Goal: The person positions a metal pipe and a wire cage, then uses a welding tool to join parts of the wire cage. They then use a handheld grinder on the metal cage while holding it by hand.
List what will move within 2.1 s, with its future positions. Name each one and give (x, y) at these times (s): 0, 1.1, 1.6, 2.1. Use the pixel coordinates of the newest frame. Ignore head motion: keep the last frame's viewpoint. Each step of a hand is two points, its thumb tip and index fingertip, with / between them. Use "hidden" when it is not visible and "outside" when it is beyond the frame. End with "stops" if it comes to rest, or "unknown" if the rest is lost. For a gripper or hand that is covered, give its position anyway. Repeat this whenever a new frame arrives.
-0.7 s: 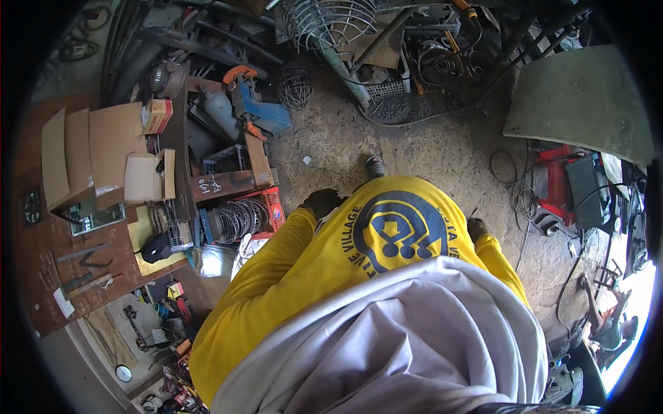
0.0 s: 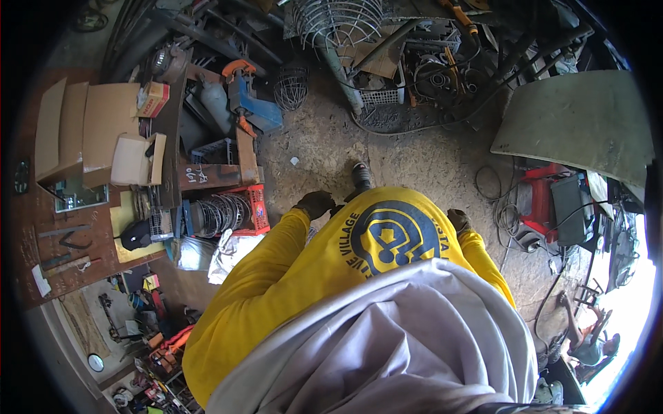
left hand: (331, 207)/(329, 203) (342, 207)/(341, 206) (336, 201)/(333, 203) (323, 167)/(325, 167)
right hand: (447, 208)/(445, 215) (455, 212)/(456, 208) (447, 209)/(451, 210) (442, 177)/(443, 172)

